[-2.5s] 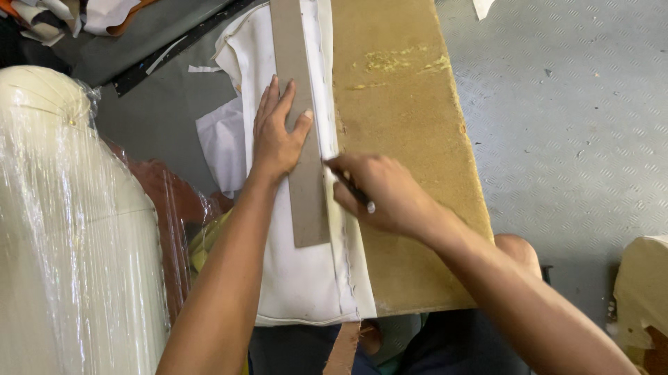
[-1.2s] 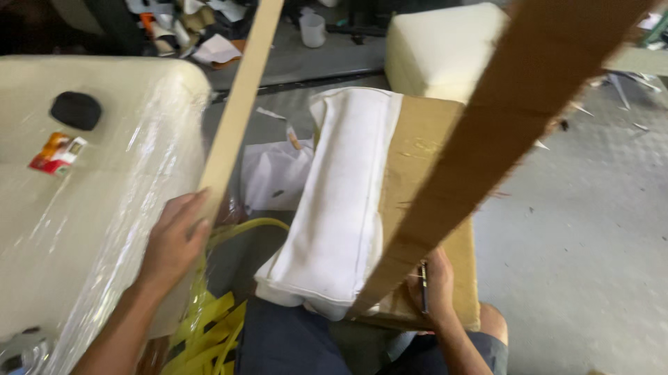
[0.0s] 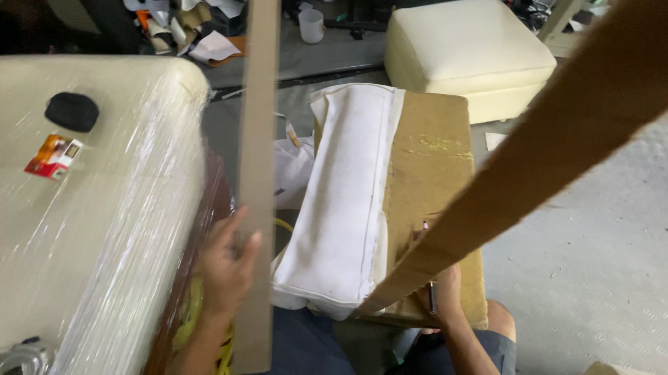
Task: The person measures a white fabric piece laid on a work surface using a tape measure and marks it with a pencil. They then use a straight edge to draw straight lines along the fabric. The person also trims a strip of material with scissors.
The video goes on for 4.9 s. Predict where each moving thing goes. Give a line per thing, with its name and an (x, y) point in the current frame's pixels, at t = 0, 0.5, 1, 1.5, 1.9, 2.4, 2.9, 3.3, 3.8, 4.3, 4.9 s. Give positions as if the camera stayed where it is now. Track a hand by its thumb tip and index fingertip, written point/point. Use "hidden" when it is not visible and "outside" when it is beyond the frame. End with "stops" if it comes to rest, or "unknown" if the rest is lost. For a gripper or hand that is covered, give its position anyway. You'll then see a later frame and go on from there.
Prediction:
long grey-brown straight edge: (258, 156) (363, 121) (373, 114) (373, 122) (373, 123) (370, 122) stops
black marking pencil: (429, 273) (431, 268) (435, 264) stops
left hand: (256, 238)/(244, 212) (350, 182)/(343, 155) (368, 159)/(358, 139) (372, 151)/(368, 130) (372, 149)/(368, 127) stops
right hand: (422, 256)/(420, 249) (417, 244)/(421, 234) (421, 240)/(424, 231) stops

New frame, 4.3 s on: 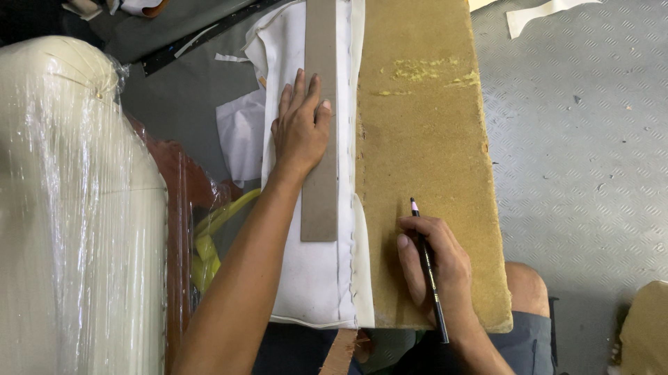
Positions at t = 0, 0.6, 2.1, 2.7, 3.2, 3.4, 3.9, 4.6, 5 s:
black marking pencil: (429, 270) (431, 269) (430, 270) (430, 269) (430, 270) (430, 270) (429, 154) (378, 13) (361, 8)
right hand: (406, 238)/(406, 222) (405, 236)/(406, 222) (407, 237)/(407, 222) (405, 237)/(407, 221) (404, 238)/(406, 222) (404, 238)/(405, 223) (409, 123)/(402, 101) (357, 2)/(355, 13) (352, 5)/outside

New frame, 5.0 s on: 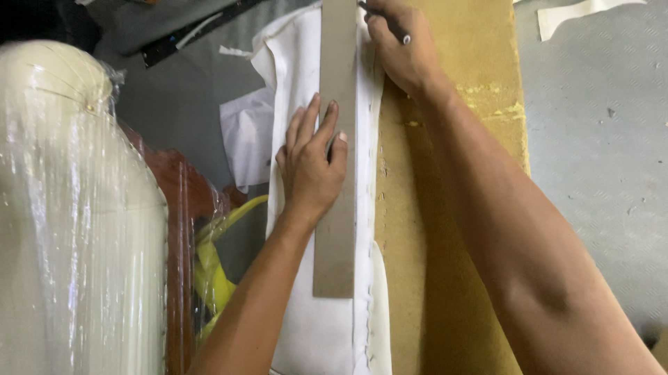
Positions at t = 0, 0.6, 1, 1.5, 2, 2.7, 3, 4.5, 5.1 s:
long grey-brown straight edge: (337, 104) (336, 102) (337, 102) (336, 101) (336, 108) (336, 116) (337, 118) stops
black marking pencil: (386, 22) (379, 49) (366, 43) (360, 67) (362, 65) (416, 36) (402, 14) (405, 25) (407, 22)
left hand: (342, 140)/(335, 107) (340, 140)/(334, 107) (339, 141)/(332, 107) (340, 141)/(332, 108) (343, 104)/(338, 92) (345, 27)/(348, 3) (343, 28)/(349, 3) (345, 26)/(352, 2) (341, 27)/(346, 1)
right hand: (376, 19)/(366, 5) (372, 47)/(366, 21) (361, 39)/(361, 9) (355, 61)/(357, 27) (351, 61)/(349, 38) (393, 13)/outside outside (384, 19)/(372, 20) (385, 16)/(371, 20)

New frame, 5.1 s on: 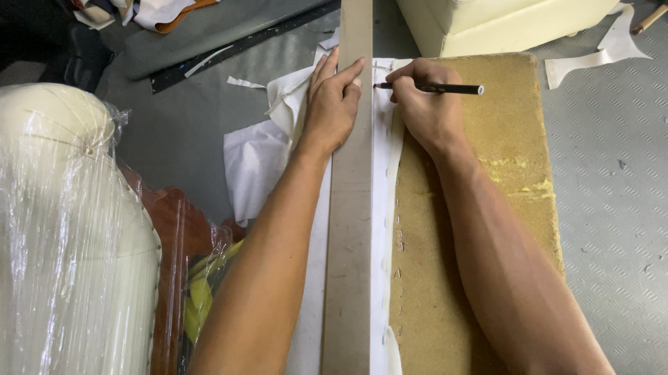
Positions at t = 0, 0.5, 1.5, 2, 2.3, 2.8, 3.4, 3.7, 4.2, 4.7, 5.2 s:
long grey-brown straight edge: (352, 177) (351, 178) (350, 177) (350, 179) (351, 181) (349, 181) (353, 197) (323, 249) outside outside outside
black marking pencil: (429, 87) (426, 87) (424, 86) (410, 83) (450, 78) (423, 134) (458, 304) (458, 308) (462, 331) (456, 329) (452, 327)
left hand: (357, 84)/(363, 59) (359, 84)/(367, 61) (360, 84)/(368, 62) (359, 84)/(368, 62) (360, 84)/(367, 62) (376, 93)/(358, 60) (378, 121)/(355, 77) (348, 198)/(323, 159) (204, 315)/(175, 266) outside outside
right hand: (405, 81)/(391, 82) (402, 79)/(389, 78) (402, 78)/(391, 75) (389, 73)/(386, 58) (424, 56)/(417, 47) (401, 122)/(394, 95) (417, 289)/(422, 253) (417, 282)/(424, 250) (426, 286)/(428, 256) (429, 266)/(432, 237) (431, 271)/(430, 245)

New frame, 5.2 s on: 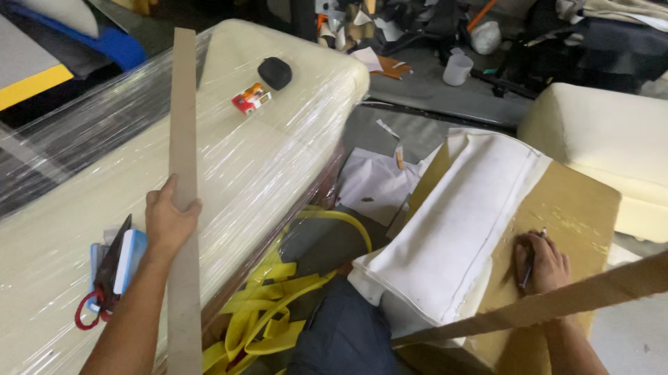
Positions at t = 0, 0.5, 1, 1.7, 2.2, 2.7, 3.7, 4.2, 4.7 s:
long grey-brown straight edge: (184, 203) (178, 186) (180, 207) (180, 207) (180, 207) (180, 207) hidden hidden hidden
black marking pencil: (531, 258) (518, 287) (497, 279) (224, 159) (201, 175) (193, 182) hidden hidden hidden
long frayed brown strip: (558, 302) (558, 302) (558, 302) (558, 302) hidden hidden outside hidden hidden
left hand: (197, 202)/(172, 175) (217, 211)/(197, 185) (463, 267)/(466, 255) (234, 164)/(227, 158) (206, 182)/(193, 162) (266, 211)/(258, 192) (478, 339)/(477, 295) outside outside/(479, 344)
right hand: (519, 245)/(524, 234) (508, 274)/(514, 262) (501, 294)/(511, 253) (471, 273)/(476, 254) (411, 248)/(410, 231) (299, 299)/(288, 287) outside/(414, 362) unknown

